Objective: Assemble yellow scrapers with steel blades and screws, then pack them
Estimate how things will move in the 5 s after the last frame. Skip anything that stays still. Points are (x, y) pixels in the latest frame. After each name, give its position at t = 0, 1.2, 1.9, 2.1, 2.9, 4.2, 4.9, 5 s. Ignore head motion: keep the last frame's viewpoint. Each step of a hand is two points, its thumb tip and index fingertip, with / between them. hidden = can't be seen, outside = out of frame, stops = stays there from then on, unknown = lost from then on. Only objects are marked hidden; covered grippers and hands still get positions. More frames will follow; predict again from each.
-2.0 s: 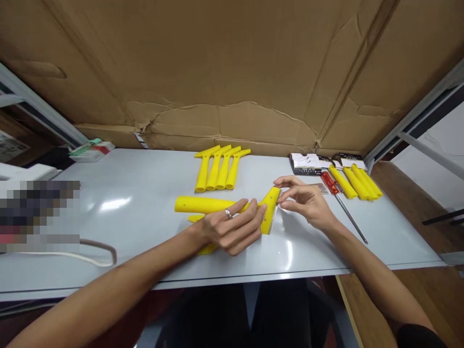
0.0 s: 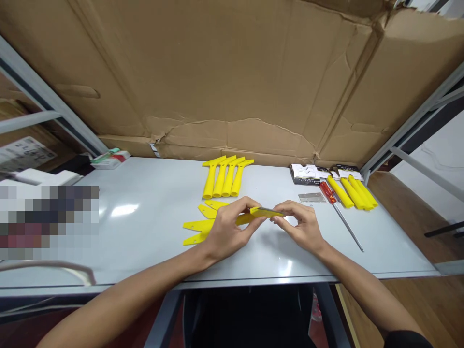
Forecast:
yellow scraper with steel blade: (245, 218) (233, 224) (235, 226) (234, 226) (238, 226) (238, 222) (237, 217) (235, 212)
small dark screw: hidden (309, 204) (274, 224) (273, 227) (272, 231) hidden hidden hidden
left hand: (265, 216)/(261, 214) (253, 236)/(267, 240) (266, 242)/(263, 244) (268, 245)/(264, 244) (267, 247)/(267, 245) (260, 237)/(263, 233) (256, 221)/(266, 214) (254, 213)/(260, 208)
right hand: (274, 218)/(274, 214) (314, 207)/(312, 210) (281, 227)/(274, 226) (277, 231)/(273, 230) (273, 238)/(269, 232) (277, 237)/(267, 223) (305, 202)/(298, 194) (323, 190)/(319, 185)

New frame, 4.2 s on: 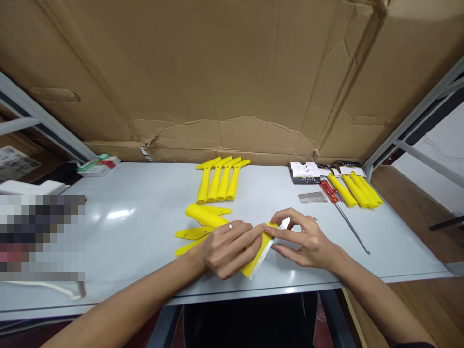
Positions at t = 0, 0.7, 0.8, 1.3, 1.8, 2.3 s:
yellow scraper with steel blade: (232, 231) (231, 226) (229, 220) (221, 199) (245, 225) (240, 231)
left hand: (256, 249)/(261, 242) (252, 229)/(263, 221) (250, 220)/(257, 214) (250, 187)/(238, 196) (278, 213)/(265, 223) (273, 220)/(271, 224)
right hand: (276, 245)/(264, 231) (306, 205)/(298, 196) (325, 190)/(320, 185) (321, 169)/(314, 171) (277, 217)/(274, 213) (271, 221)/(269, 219)

